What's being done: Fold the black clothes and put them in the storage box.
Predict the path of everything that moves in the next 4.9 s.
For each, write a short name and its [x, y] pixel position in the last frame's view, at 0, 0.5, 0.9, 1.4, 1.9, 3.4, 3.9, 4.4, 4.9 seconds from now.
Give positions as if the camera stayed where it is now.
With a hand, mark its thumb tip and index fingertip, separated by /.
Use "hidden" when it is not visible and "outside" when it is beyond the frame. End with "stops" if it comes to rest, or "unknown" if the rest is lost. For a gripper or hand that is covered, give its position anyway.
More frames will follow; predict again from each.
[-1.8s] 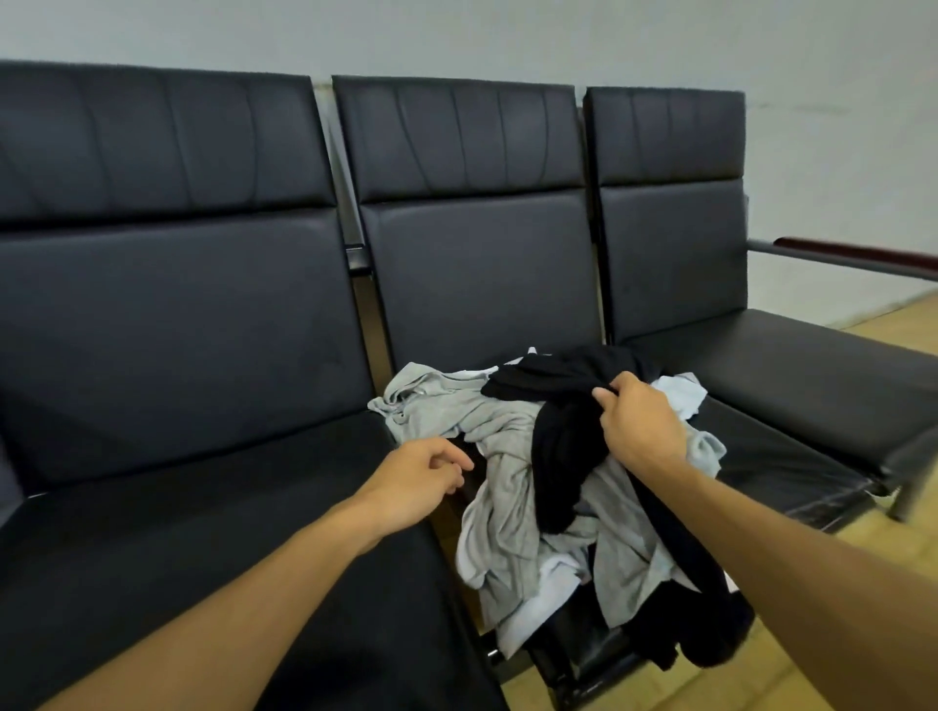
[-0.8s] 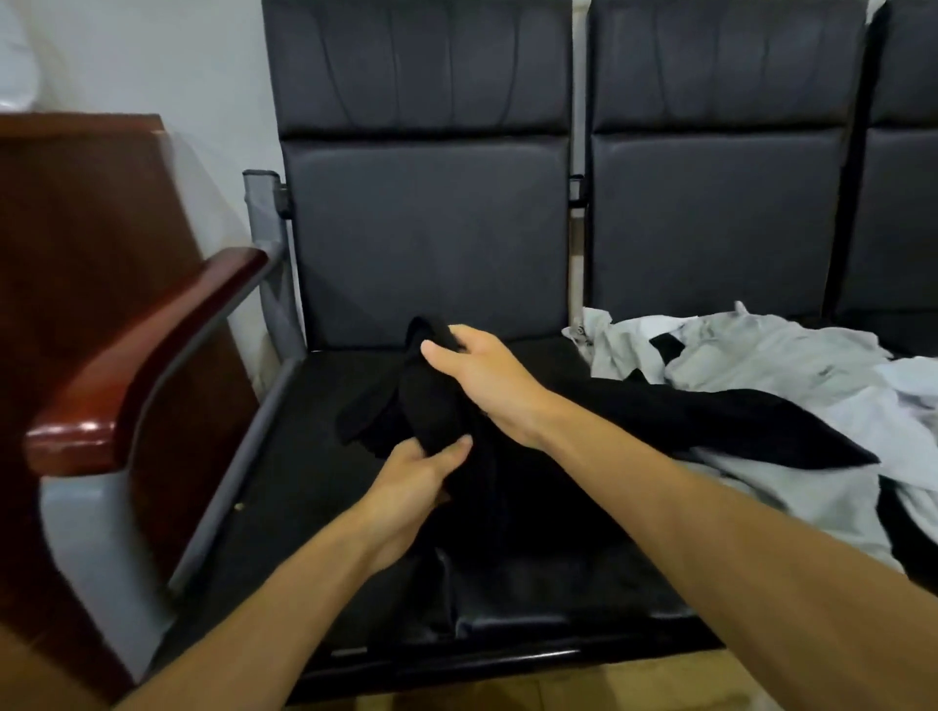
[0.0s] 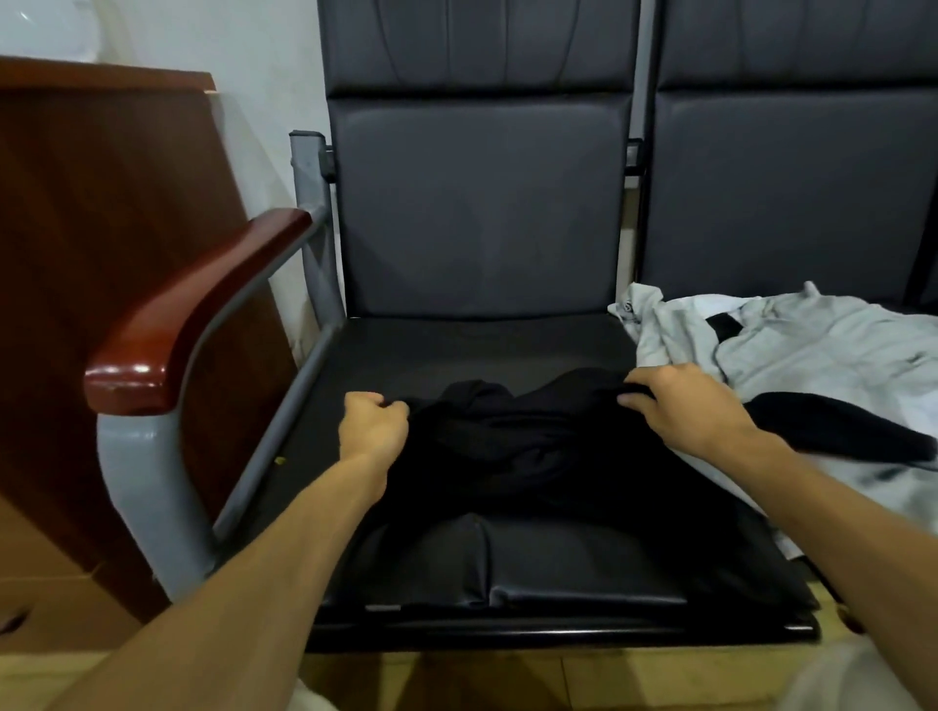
black shirt with white tag: [498, 440] [523, 440] [489, 462] [486, 463] [495, 460] [486, 431] [428, 460] [432, 449] [481, 459]
second black garment: [689, 462] [677, 483] [635, 479] [628, 509] [642, 461] [619, 428] [610, 430] [595, 432] [688, 441]
left hand: [400, 402]/[390, 399] [502, 474]/[507, 464] [399, 386]/[426, 379] [460, 439]/[438, 405] [389, 340]/[407, 349] [442, 318]/[455, 358] [370, 367]/[413, 368] [304, 395]/[311, 394] [376, 405]/[307, 399]
right hand: [618, 392]/[621, 385] [613, 345]/[625, 367] [619, 371]/[619, 403] [565, 435]/[582, 454] [680, 368]/[664, 364] [574, 291]/[575, 290] [454, 481]/[470, 422] [612, 377]/[593, 372] [699, 322]/[693, 340]

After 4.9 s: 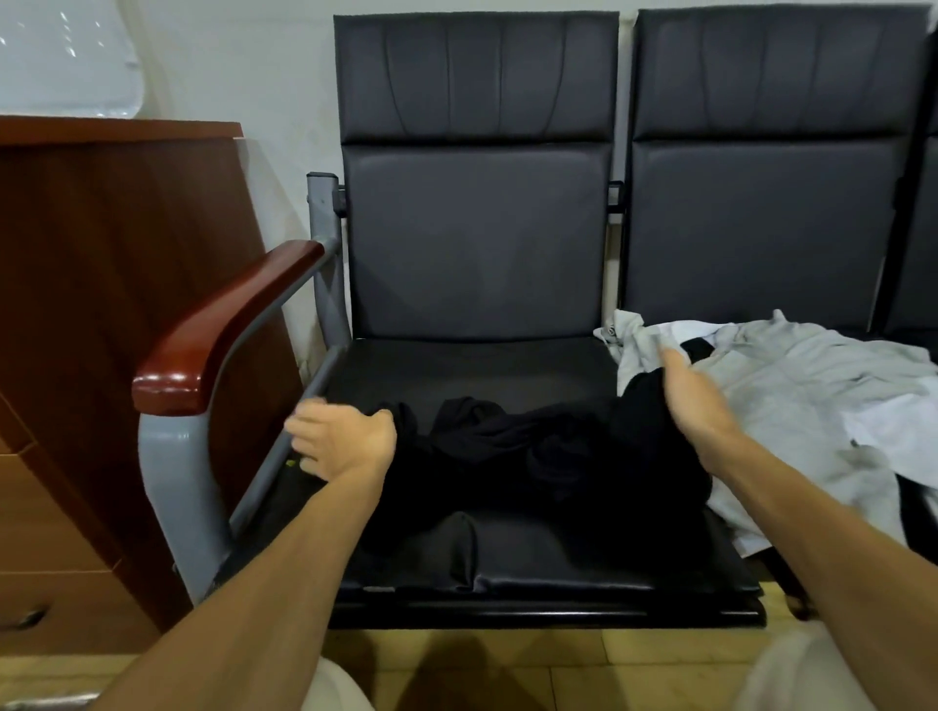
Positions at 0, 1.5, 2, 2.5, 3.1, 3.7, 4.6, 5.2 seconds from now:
black shirt with white tag: [469, 462] [420, 442] [445, 447] [480, 459] [486, 469] [502, 478] [518, 478] [530, 526]
second black garment: [652, 447] [878, 381] [803, 383] stops
left hand: [377, 413]/[317, 407] [567, 469]/[563, 437] [430, 447]/[396, 405] [443, 440]/[449, 450] [459, 480]/[453, 474] [459, 431]/[467, 420] [441, 435]/[440, 438] [445, 487]/[447, 497]
right hand: [659, 342]/[660, 360] [789, 396]/[772, 393] [556, 432]/[556, 417] [541, 446]/[545, 428] [498, 475]/[496, 473] [512, 467]/[517, 438] [585, 409]/[568, 411] [590, 505]/[595, 512]

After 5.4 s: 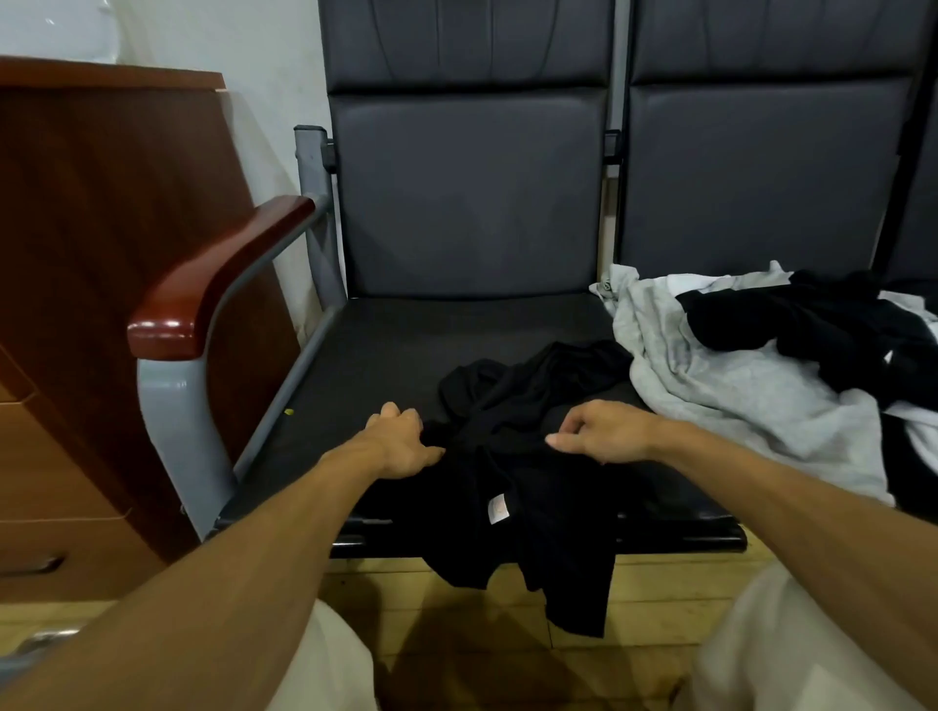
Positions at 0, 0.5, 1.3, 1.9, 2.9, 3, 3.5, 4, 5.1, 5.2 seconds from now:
black shirt with white tag: [520, 469] [533, 445] [511, 459] [505, 441] [486, 457] [485, 460] [483, 480] [484, 481] [499, 451] [504, 434]
left hand: [442, 448]/[417, 428] [435, 399]/[422, 421] [416, 417]/[439, 396] [422, 370]/[445, 358] [354, 358]/[348, 337] [360, 357]/[356, 334] [374, 408]/[387, 392] [394, 423]/[402, 423] [345, 347]/[344, 364] [339, 314]/[330, 337]
right hand: [542, 441]/[561, 449] [577, 363]/[583, 359] [539, 449]/[571, 449] [576, 357]/[574, 364] [613, 312]/[608, 311] [599, 323]/[605, 315] [591, 438]/[585, 426] [577, 441]/[572, 434] [623, 338]/[617, 342] [624, 306]/[616, 309]

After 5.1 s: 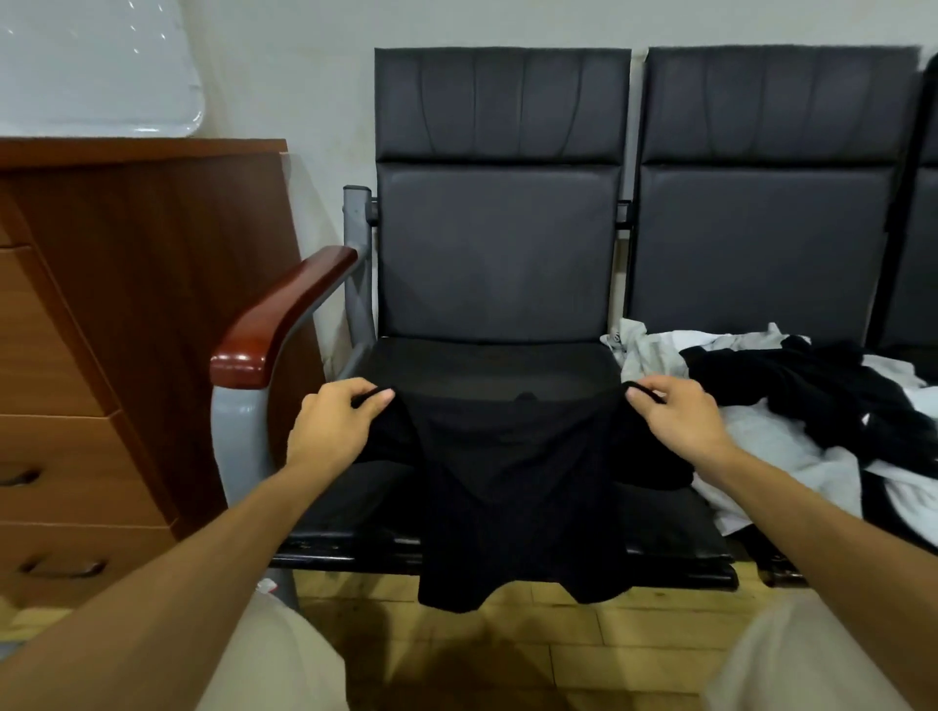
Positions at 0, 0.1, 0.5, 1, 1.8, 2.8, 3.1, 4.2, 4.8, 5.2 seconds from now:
black shirt with white tag: [516, 484] [522, 469] [537, 346] [557, 356] [510, 532] [499, 463] [489, 444] [506, 451] [511, 437] [495, 429]
left hand: [389, 385]/[386, 399] [388, 358]/[377, 376] [437, 157]/[433, 198] [355, 109]/[374, 141] [324, 264]/[326, 280] [379, 320]/[376, 328] [388, 320]/[385, 326] [465, 580]/[467, 535] [449, 450]/[464, 459] [391, 441]/[399, 439]
right hand: [628, 390]/[623, 393] [629, 362]/[622, 364] [704, 129]/[695, 136] [786, 67]/[768, 90] [659, 300]/[663, 315] [599, 336]/[596, 330] [575, 325]/[578, 323] [586, 570]/[585, 525] [594, 456]/[588, 467] [592, 426]/[611, 435]

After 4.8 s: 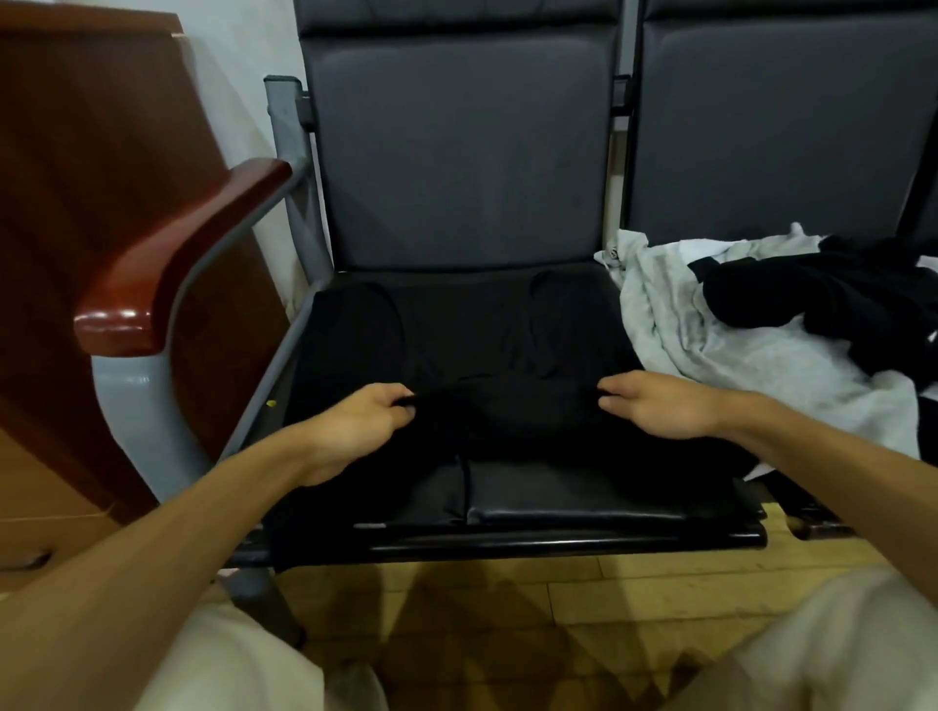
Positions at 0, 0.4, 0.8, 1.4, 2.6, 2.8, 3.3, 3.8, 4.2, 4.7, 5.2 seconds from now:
black shirt with white tag: [491, 388] [473, 378] [457, 384] [456, 396] [457, 393] [454, 384] [465, 427] [448, 441] [442, 435] [521, 426] [555, 416]
left hand: [417, 409]/[436, 418] [348, 401]/[358, 397] [280, 400]/[275, 402] [302, 371]/[324, 387] [310, 311]/[298, 300] [355, 348]/[341, 302] [396, 448]/[410, 421] [317, 418]/[258, 395] [283, 377]/[272, 370] [418, 328]/[397, 283] [623, 365]/[599, 314]
right hand: [594, 401]/[586, 414] [590, 363]/[611, 373] [647, 351]/[650, 350] [624, 435]/[621, 448] [572, 315]/[565, 301] [519, 356]/[517, 332] [522, 450]/[512, 412] [481, 434]/[466, 409] [442, 423]/[435, 409] [599, 333]/[582, 326] [721, 328]/[699, 324]

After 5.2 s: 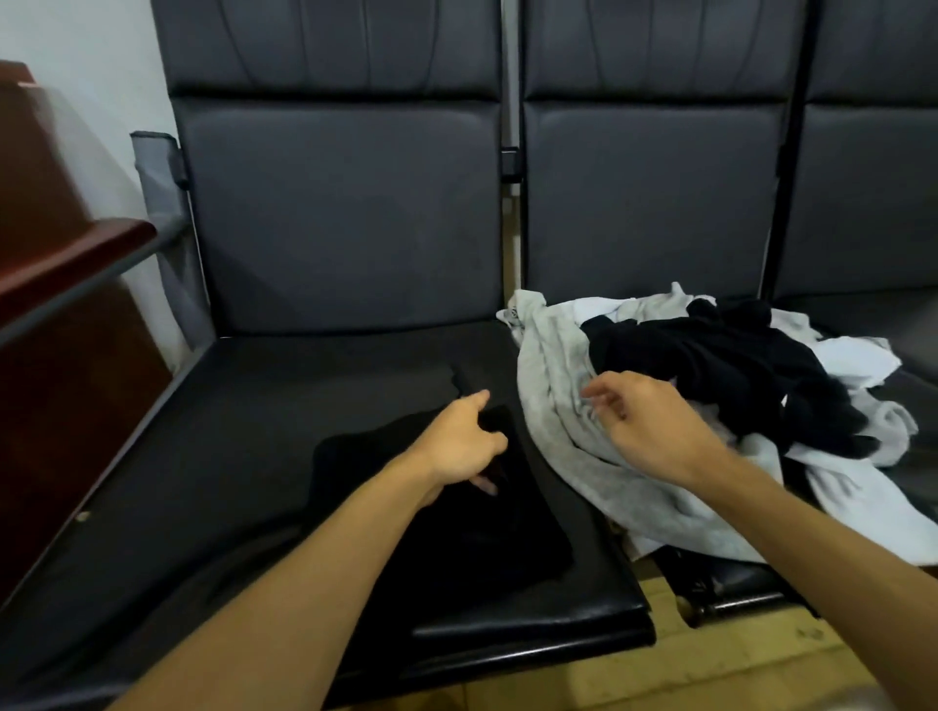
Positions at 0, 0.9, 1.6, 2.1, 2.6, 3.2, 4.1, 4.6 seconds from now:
black shirt with white tag: [432, 506] [328, 527] [339, 528] [336, 520] [342, 525] [302, 531] outside outside
left hand: [505, 441]/[485, 383] [318, 536]/[335, 508] [338, 454]/[345, 468] [397, 505]/[418, 492] [266, 467]/[283, 448] [226, 502]/[213, 487] unknown
right hand: [600, 396]/[581, 392] [466, 460]/[463, 477] [430, 442]/[430, 444] [412, 447]/[397, 420] [427, 475]/[445, 480] [363, 488]/[395, 471] outside outside

